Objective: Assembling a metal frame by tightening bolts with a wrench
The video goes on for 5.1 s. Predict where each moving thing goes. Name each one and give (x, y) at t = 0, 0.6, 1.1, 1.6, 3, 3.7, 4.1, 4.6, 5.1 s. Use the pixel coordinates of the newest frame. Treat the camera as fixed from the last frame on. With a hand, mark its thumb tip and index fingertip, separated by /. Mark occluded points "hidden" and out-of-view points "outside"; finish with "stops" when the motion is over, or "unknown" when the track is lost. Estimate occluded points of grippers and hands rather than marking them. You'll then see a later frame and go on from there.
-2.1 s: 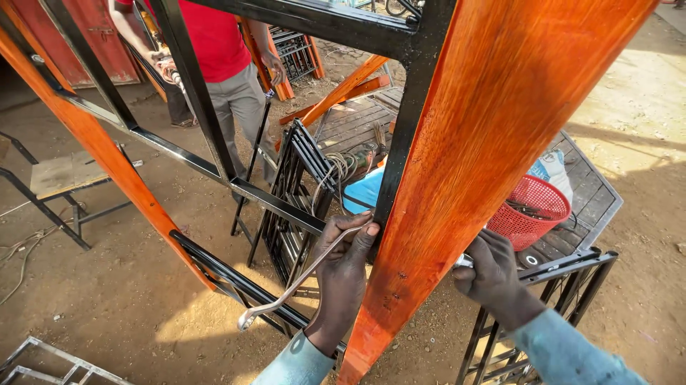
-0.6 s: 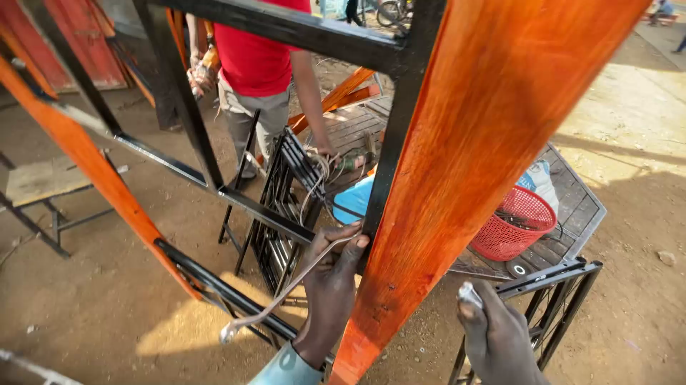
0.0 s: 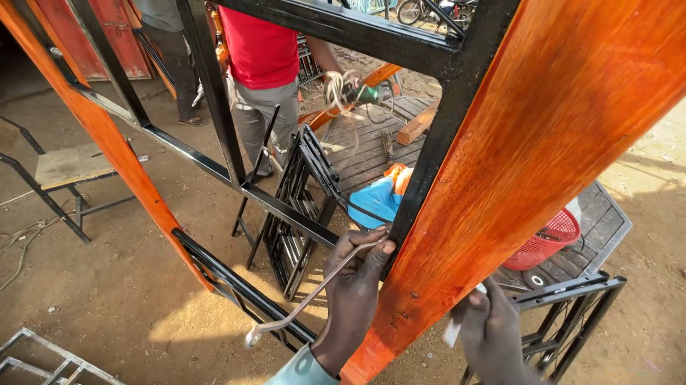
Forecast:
silver socket wrench: (463, 310) (475, 298) (488, 285) (453, 354) (476, 278) (452, 358) (474, 278) (458, 328) (479, 268)
right hand: (477, 293)/(463, 304) (466, 315)/(463, 267) (484, 292)/(486, 238) (483, 284)/(471, 325) (473, 289)/(476, 266) (478, 283)/(469, 322) (475, 282)/(475, 263) (475, 283)/(462, 303) (487, 278)/(484, 261)

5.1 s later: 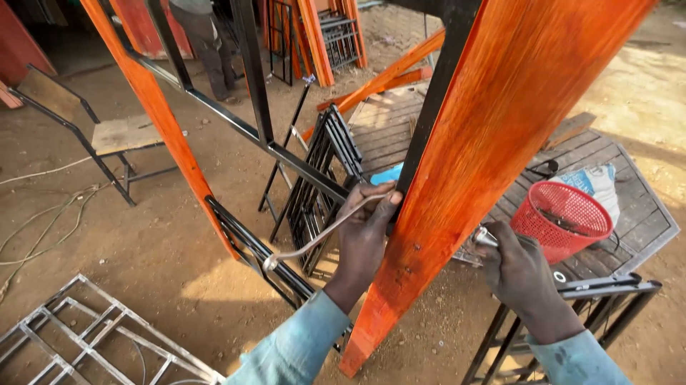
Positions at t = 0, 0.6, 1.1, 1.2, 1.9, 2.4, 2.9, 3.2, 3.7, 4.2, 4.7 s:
offset ring wrench: (325, 231) (325, 237) (326, 235) (320, 241) (319, 242) (320, 235) (315, 243) (321, 244) (320, 237) (319, 241) (312, 240)
silver socket wrench: (482, 238) (480, 245) (498, 253) (489, 250) (482, 242) (486, 248) (483, 239) (476, 248) (475, 249) (476, 248) (478, 275)
right hand: (490, 249)/(488, 232) (469, 251)/(458, 248) (495, 270)/(488, 263) (489, 269)/(481, 252) (463, 261)/(473, 234) (485, 266)/(480, 268) (458, 263)/(470, 234) (463, 255)/(459, 261) (473, 264)/(474, 246) (468, 256)/(470, 241) (492, 255)/(475, 289)

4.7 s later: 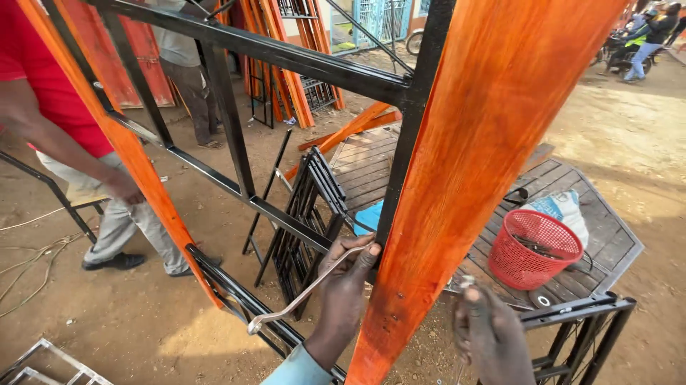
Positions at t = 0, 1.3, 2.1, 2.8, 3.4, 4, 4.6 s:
offset ring wrench: (307, 290) (267, 70) (318, 62) (319, 65) (310, 60) (313, 66) (308, 66)
silver socket wrench: (464, 315) (479, 267) (478, 264) (662, 206) outside (603, 214) outside
left hand: (377, 253)/(376, 246) outside outside outside outside outside outside
right hand: (474, 295)/(463, 330) (429, 261)/(476, 220) (427, 256)/(476, 224) outside/(619, 198) outside outside/(632, 60) outside/(667, 49)

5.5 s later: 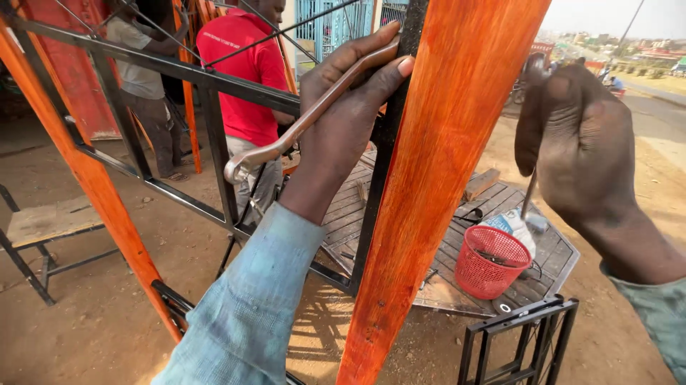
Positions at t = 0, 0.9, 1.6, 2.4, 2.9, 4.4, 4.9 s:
silver socket wrench: (536, 160) (548, 76) (519, 168) (548, 77) (533, 167) (564, 127) (575, 48)
right hand: (559, 71)/(535, 120) (553, 87)/(550, 61) (564, 77)/(530, 126) (530, 94)/(547, 51) (578, 59)/(549, 128) (580, 66)/(578, 88) (554, 84)/(554, 56)

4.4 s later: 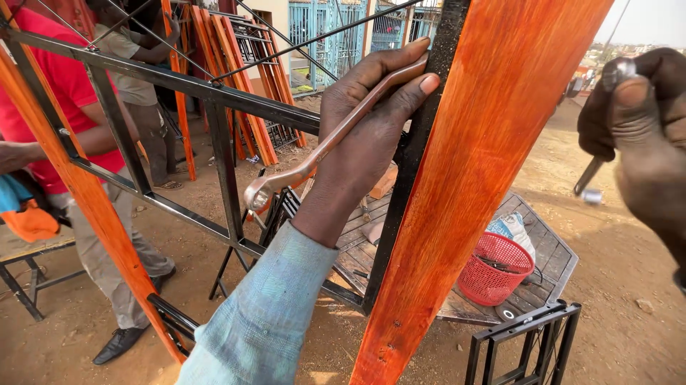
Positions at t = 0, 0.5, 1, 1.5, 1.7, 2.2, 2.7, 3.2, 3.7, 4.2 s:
silver socket wrench: (603, 144) (612, 65) (545, 167) (599, 105) (590, 75) (615, 230) (575, 88) (569, 80) (606, 137) (569, 91)
right hand: (624, 84)/(616, 105) (592, 101)/(587, 72) (592, 87)/(564, 128) (596, 115)/(623, 110) (573, 83)/(580, 70) (609, 68)/(594, 132) (584, 98)/(572, 75) (562, 100)/(564, 55) (609, 99)/(597, 126) (570, 112)/(565, 76)

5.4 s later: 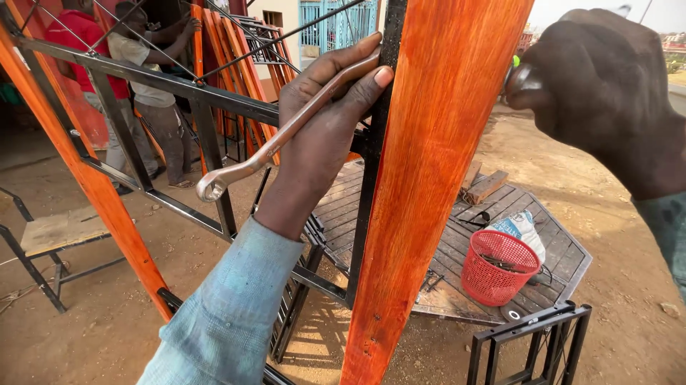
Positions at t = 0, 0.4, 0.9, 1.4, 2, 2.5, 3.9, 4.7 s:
offset ring wrench: (290, 127) (298, 123) (291, 126) (292, 132) (279, 134) (277, 143) (281, 141) (281, 128)
silver socket wrench: (531, 77) (554, 215) (530, 75) (543, 204) (544, 71) (532, 87) (545, 86) (570, 123)
right hand: (513, 94)/(538, 60) (555, 71)/(539, 139) (512, 92)/(541, 64) (559, 80)/(543, 145) (533, 92)/(546, 50) (531, 110)/(541, 53) (536, 108)/(543, 58) (563, 130)/(558, 144)

